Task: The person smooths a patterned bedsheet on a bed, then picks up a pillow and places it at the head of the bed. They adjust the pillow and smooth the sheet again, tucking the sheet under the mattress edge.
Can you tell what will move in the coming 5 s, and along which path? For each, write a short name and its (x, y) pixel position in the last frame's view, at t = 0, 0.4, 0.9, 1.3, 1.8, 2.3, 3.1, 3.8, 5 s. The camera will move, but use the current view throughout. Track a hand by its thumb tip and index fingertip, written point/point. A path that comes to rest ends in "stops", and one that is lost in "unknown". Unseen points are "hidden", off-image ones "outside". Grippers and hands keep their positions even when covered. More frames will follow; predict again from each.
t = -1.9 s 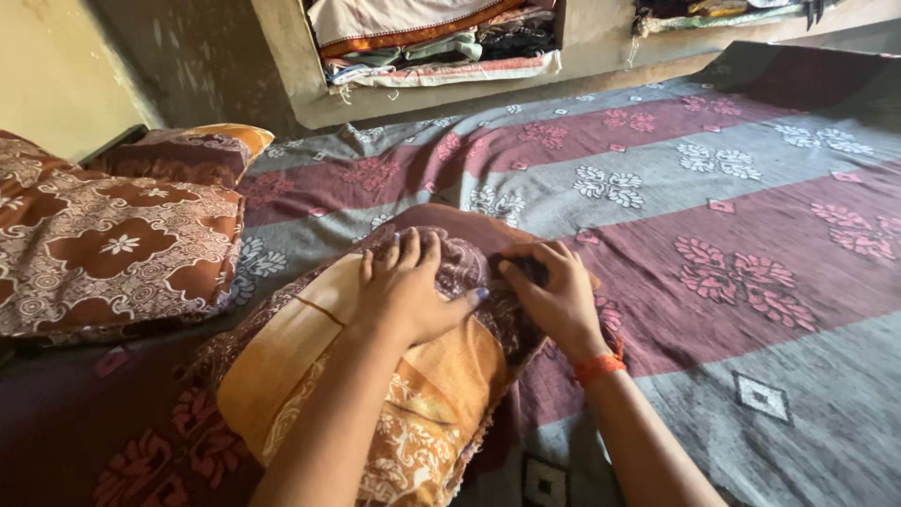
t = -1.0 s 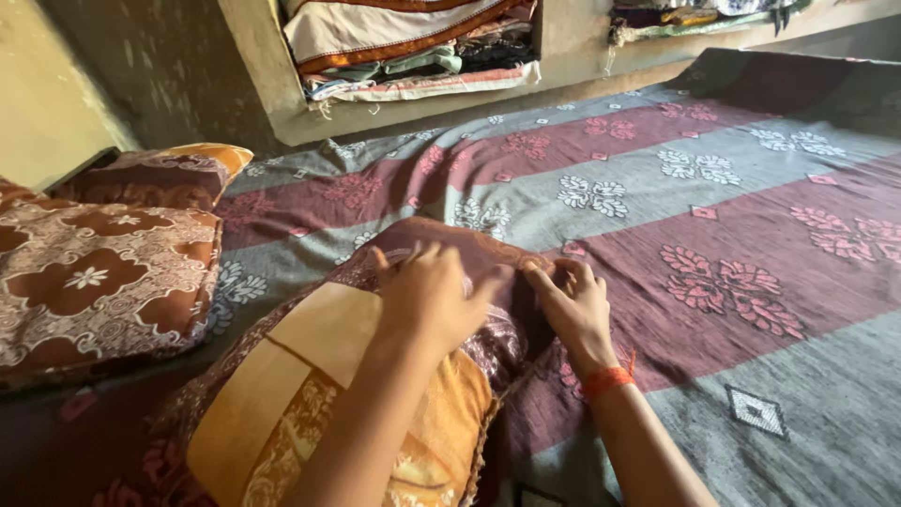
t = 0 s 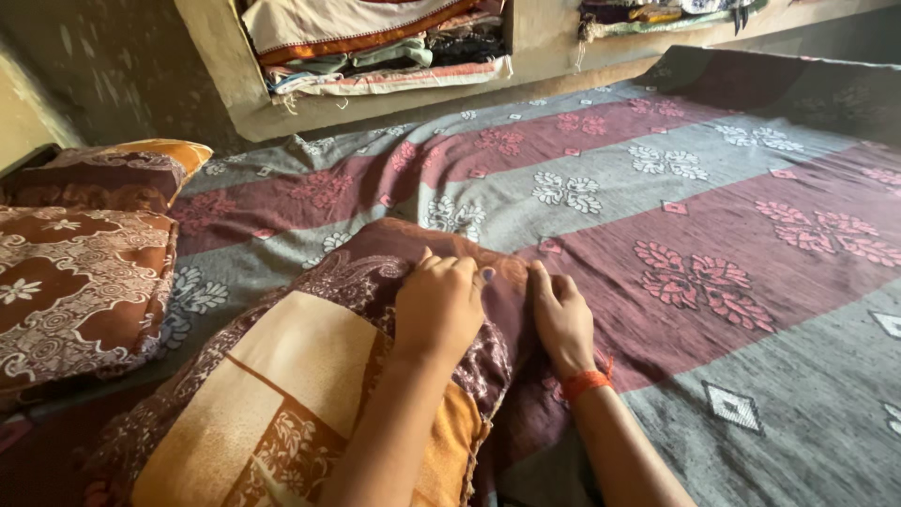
orange and maroon patchwork pillow: (324, 380) (340, 379) (337, 382) (351, 380) (371, 384) (374, 398) (372, 405) (341, 406) (358, 399)
left hand: (483, 267)/(473, 271) (409, 259)/(369, 268) (380, 245)/(367, 257) (384, 224)/(371, 243) (325, 304)/(301, 290) (268, 373)/(247, 350) (228, 359)/(223, 349) (125, 378)/(130, 371) (369, 398)/(319, 330)
right hand: (538, 265)/(541, 282) (540, 267)/(543, 283) (542, 269)/(541, 281) (559, 272)/(554, 279) (559, 268)/(555, 286) (432, 317)/(429, 290) (447, 307)/(439, 285) (450, 299)/(443, 283) (522, 270)/(532, 268)

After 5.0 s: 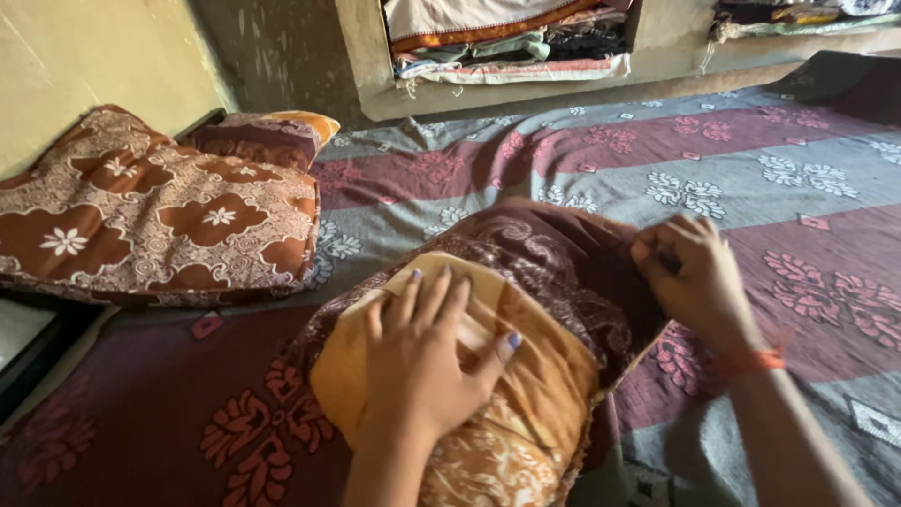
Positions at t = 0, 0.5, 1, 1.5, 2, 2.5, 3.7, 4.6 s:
orange and maroon patchwork pillow: (479, 345) (490, 348) (484, 346) (482, 355) (496, 351) (504, 348) stops
left hand: (506, 338)/(458, 277) (511, 337)/(456, 276) (514, 339)/(457, 271) (503, 334)/(453, 271) (502, 341)/(444, 258) (502, 338)/(452, 267) (481, 317)/(451, 269) (467, 288)/(420, 248)
right hand: (638, 249)/(647, 249) (654, 253)/(650, 252) (639, 254)/(644, 236) (525, 269)/(530, 255) (577, 308)/(567, 293) (540, 225)/(541, 210) (493, 252)/(491, 233) (499, 336)/(492, 307)

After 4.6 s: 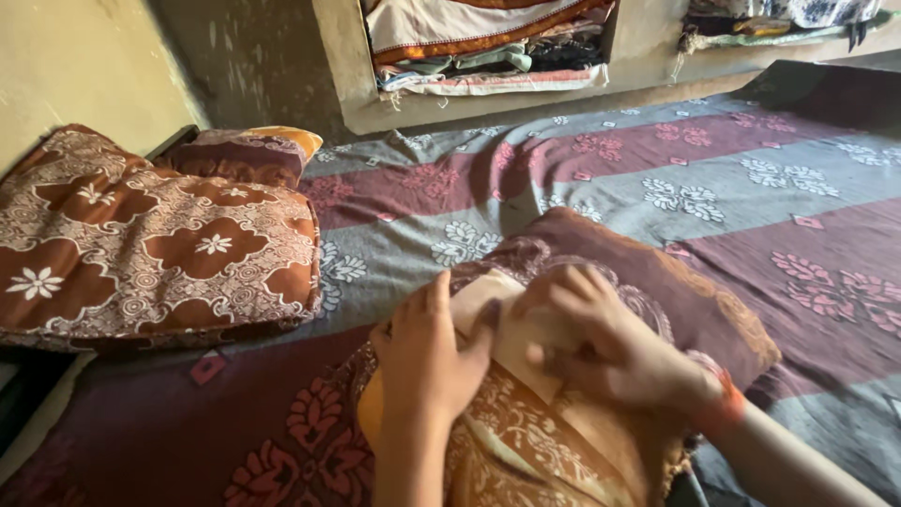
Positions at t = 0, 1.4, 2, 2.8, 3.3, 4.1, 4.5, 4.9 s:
orange and maroon patchwork pillow: (549, 366) (525, 371) (443, 444) outside outside outside outside outside
left hand: (498, 310)/(439, 269) (417, 353)/(352, 419) (242, 431)/outside unknown
right hand: (541, 359)/(526, 328) (689, 280)/(697, 284) (635, 262)/(644, 247) (95, 361)/(139, 344) (180, 394)/(193, 354) (184, 387)/(205, 361) (164, 415)/(193, 361) (158, 435)/(187, 375)

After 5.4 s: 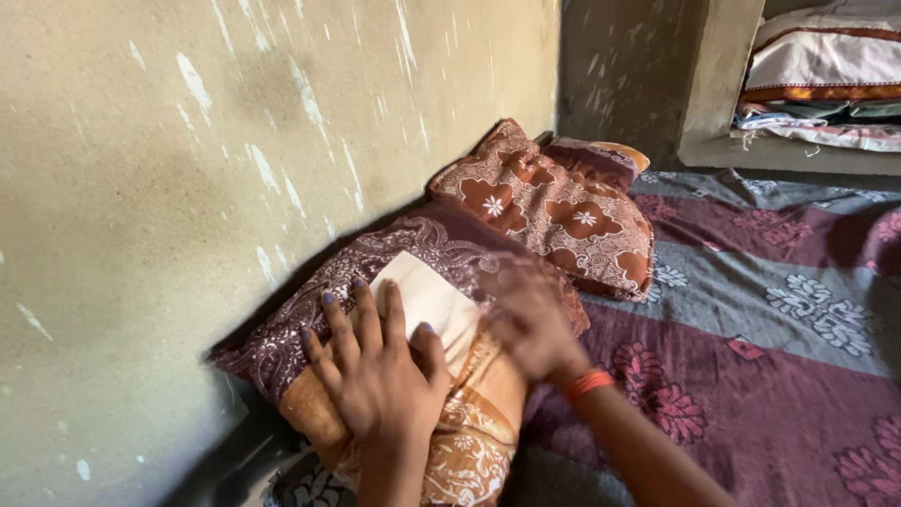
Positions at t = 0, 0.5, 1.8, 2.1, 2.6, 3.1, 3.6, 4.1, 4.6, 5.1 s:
orange and maroon patchwork pillow: (411, 341) (395, 343) (399, 350) (403, 350) (421, 347) (431, 326) (418, 346) (389, 336) (385, 335) (406, 341)
left hand: (423, 333)/(384, 283) (506, 300)/(453, 240) (392, 255)/(362, 227) (368, 294)/(339, 251) (318, 297)/(273, 306) (290, 255)/(274, 267) (361, 296)/(297, 265) (503, 440)/(486, 348) (490, 416)/(516, 350) (437, 289)/(390, 253)
right hand: (484, 312)/(477, 290) (557, 307)/(569, 282) (564, 297)/(562, 280) (493, 306)/(505, 262) outside/(443, 482) (436, 478)/(428, 451) (518, 414)/(484, 394) (563, 299)/(564, 299) (553, 280)/(562, 284) (431, 299)/(424, 253)

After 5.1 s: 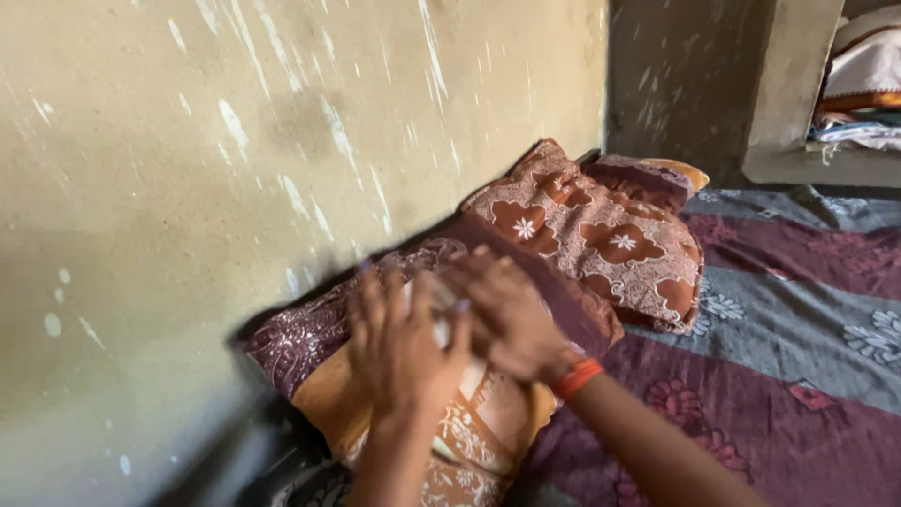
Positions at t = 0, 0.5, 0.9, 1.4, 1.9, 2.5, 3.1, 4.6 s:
orange and maroon patchwork pillow: (429, 359) (424, 353) (424, 359) (443, 313) stops
brown floral pillow: (584, 232) (584, 232) (584, 232) (584, 232) (591, 219) (571, 231) (571, 212) (589, 200)
left hand: (457, 310)/(413, 271) (423, 322)/(368, 286) (422, 325)/(368, 284) (512, 247)/(471, 222) (561, 177)/(530, 208) (495, 214)/(467, 237) (482, 183)/(473, 182) (654, 264)/(618, 220)
right hand: (452, 319)/(447, 272) (475, 252)/(478, 236) (454, 248)/(452, 231) (639, 314)/(664, 278) (615, 317)/(654, 265) (611, 324)/(634, 265) (615, 312)/(617, 278) (678, 314)/(683, 295)

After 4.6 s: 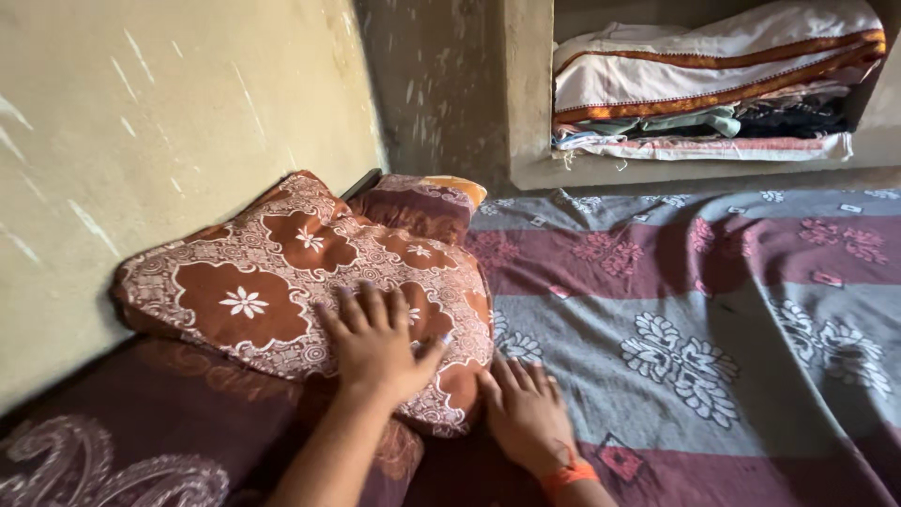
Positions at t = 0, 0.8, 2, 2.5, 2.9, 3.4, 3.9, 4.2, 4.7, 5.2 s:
brown floral pillow: (324, 289) (330, 312) stops
grey and maroon striped bedsheet: (704, 380) (704, 380) (704, 380) (704, 380) (704, 380) outside outside outside outside outside
left hand: (441, 339)/(391, 286) outside/(501, 467) outside outside outside outside outside outside outside outside
right hand: (483, 388)/(485, 355) outside/(537, 493) outside outside unknown

